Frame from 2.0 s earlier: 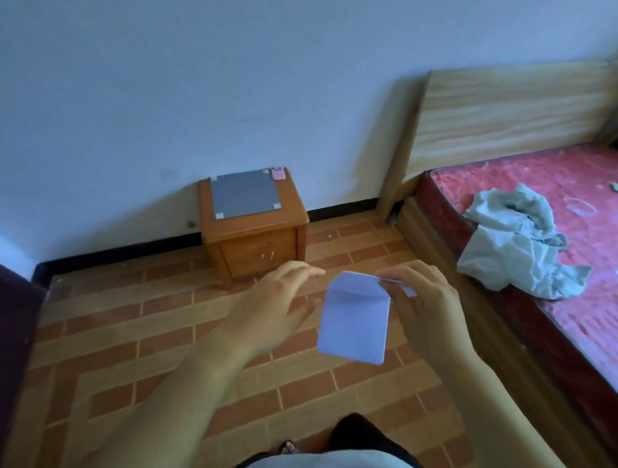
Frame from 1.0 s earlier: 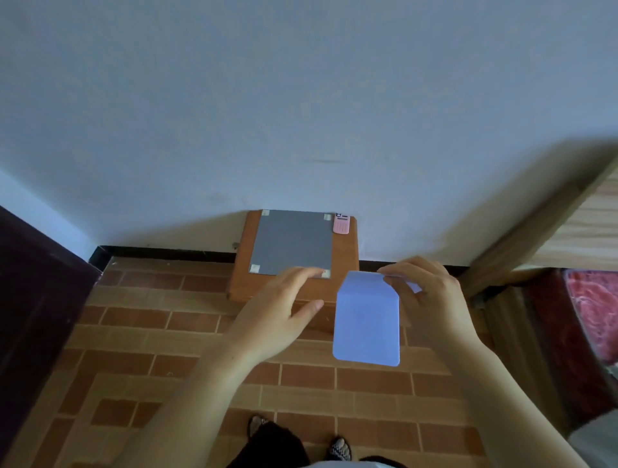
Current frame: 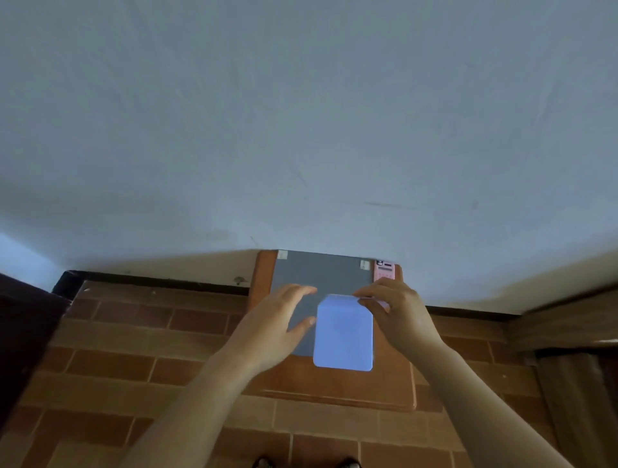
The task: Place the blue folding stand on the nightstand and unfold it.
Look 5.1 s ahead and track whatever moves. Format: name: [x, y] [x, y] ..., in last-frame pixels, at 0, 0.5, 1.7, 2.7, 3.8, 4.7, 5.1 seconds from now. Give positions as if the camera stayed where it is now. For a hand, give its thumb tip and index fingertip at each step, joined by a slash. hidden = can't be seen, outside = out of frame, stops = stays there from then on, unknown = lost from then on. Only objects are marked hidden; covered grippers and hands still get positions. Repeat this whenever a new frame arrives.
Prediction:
blue folding stand: [344, 330] [338, 295] [336, 285] [340, 257] [339, 254] [333, 247] [323, 246]
left hand: [317, 313]/[320, 281] [319, 306]/[322, 289] [331, 331]/[334, 312] [331, 301]/[336, 289] [332, 304]/[338, 291] [326, 297]/[330, 282] [317, 296]/[320, 281]
right hand: [366, 300]/[356, 297] [350, 273]/[344, 271] [341, 328]/[344, 311] [340, 302]/[342, 288] [345, 304]/[346, 294] [337, 296]/[338, 285] [329, 295]/[329, 286]

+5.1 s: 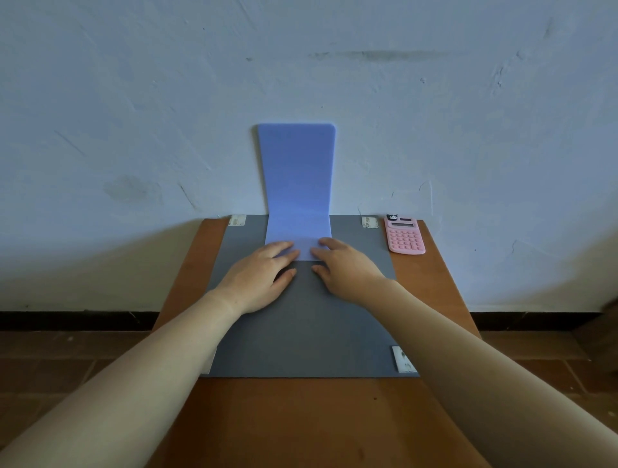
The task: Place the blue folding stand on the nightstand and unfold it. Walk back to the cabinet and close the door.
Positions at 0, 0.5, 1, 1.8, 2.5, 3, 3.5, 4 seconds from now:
left hand: [295, 267]/[299, 246] [284, 271]/[286, 244] [193, 156]/[217, 158] unknown
right hand: [316, 264]/[315, 254] [308, 273]/[309, 249] [267, 186]/[278, 165] unknown

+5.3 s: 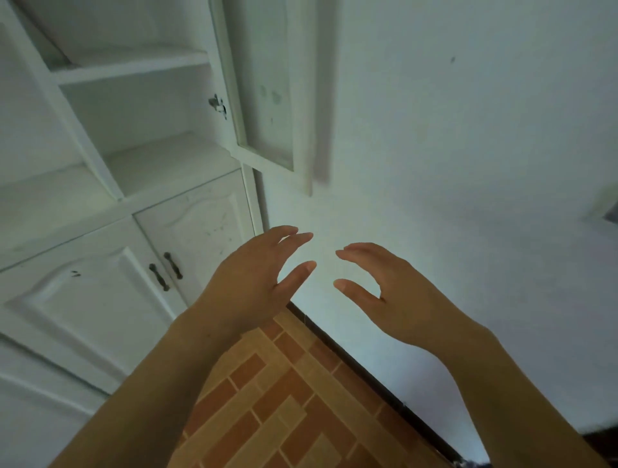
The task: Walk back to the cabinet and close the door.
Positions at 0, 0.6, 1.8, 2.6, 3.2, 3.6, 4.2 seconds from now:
white glass-paned cabinet door: [266, 87] [266, 87] [266, 87] outside outside outside outside
left hand: [314, 264]/[312, 231] [298, 121]/[296, 104] outside outside outside outside outside
right hand: [337, 279]/[332, 248] [315, 129]/[315, 109] outside outside outside outside [120, 5]/outside

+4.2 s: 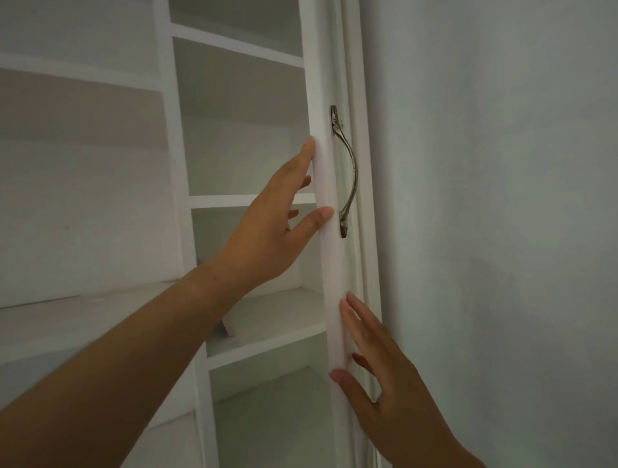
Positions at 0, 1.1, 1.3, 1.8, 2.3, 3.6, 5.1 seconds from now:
white glass-paned cabinet door: [346, 246] [282, 222] [283, 222] [289, 222] [290, 227] [291, 238] [291, 238]
left hand: [332, 205]/[311, 133] [219, 225]/[198, 174] [212, 226]/[193, 179] [207, 238]/[189, 203] [234, 301]/[227, 257] [245, 333]/[231, 271] [239, 329]/[240, 275]
right hand: [332, 369]/[343, 301] [216, 347]/[230, 288] [219, 350]/[224, 290] [231, 315]/[245, 257] [244, 321]/[253, 265] [261, 336]/[270, 279] [266, 328]/[270, 277]

